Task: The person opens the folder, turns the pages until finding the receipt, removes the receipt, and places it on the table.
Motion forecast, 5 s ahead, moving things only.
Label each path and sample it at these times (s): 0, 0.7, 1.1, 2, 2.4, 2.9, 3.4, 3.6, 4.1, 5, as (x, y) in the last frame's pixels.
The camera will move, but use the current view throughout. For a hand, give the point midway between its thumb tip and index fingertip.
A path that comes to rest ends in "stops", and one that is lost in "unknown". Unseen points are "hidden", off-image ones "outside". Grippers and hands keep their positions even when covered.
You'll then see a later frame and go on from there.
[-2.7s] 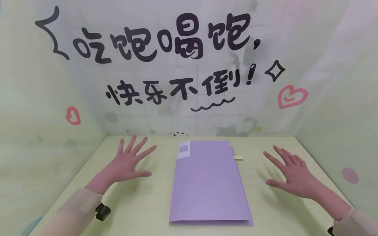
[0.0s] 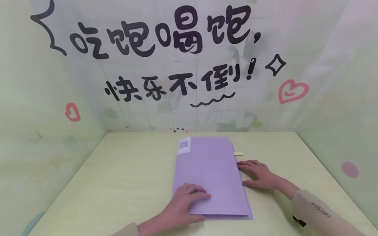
purple folder: (210, 176) (209, 175) (208, 173) (199, 177) (189, 177) (182, 174) (174, 175) (173, 175) (174, 178) (177, 176)
left hand: (202, 207) (201, 207) (194, 203) (171, 197) (154, 191) (135, 191) (117, 192) (111, 190) (105, 198) (107, 205)

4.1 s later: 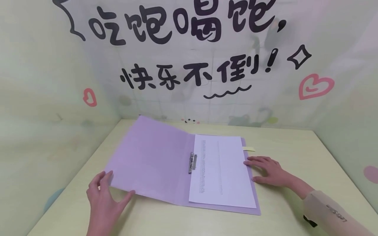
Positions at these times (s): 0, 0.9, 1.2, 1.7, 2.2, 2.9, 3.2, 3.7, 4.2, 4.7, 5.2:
left hand: (118, 182) (120, 189) (120, 189) (120, 188) (127, 185) stops

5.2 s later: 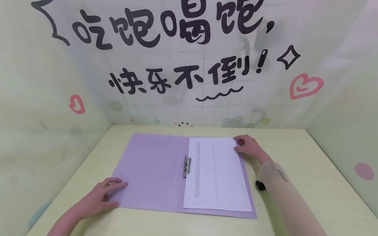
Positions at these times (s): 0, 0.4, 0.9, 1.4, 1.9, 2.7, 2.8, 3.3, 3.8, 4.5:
white printed sheet: (215, 172) (215, 172) (215, 172) (215, 172) (216, 170) (210, 168) (204, 167) (180, 160) (169, 164) (164, 170)
right hand: (229, 143) (229, 142) (230, 141) (229, 138) (224, 135) (208, 123) (204, 120) (182, 115) (167, 122) (157, 142)

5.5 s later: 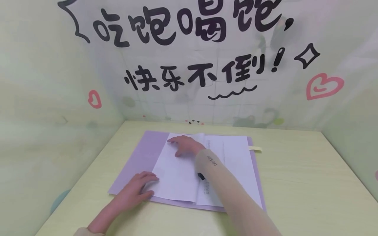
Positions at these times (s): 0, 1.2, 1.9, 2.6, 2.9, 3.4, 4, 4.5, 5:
right hand: (167, 148) (169, 141) (207, 124) (240, 132) (244, 141) (243, 152) stops

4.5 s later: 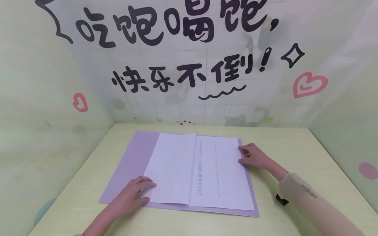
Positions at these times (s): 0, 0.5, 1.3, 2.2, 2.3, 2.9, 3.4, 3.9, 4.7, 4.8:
white printed sheet: (219, 172) (219, 171) (222, 170) (220, 171) (220, 170) (212, 169) (198, 167) (187, 165) (172, 167) (169, 167)
right hand: (233, 154) (232, 153) (236, 146) (227, 139) (226, 138) (215, 129) (198, 121) (180, 121) (156, 133) (154, 136)

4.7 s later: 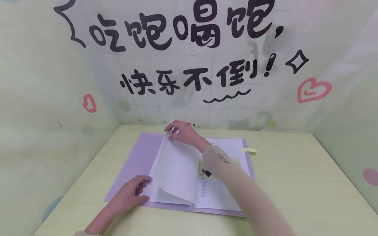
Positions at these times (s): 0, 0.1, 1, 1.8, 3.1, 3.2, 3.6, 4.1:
right hand: (162, 134) (160, 137) (158, 153) (159, 158) (160, 157) (159, 154) (168, 138) (196, 139)

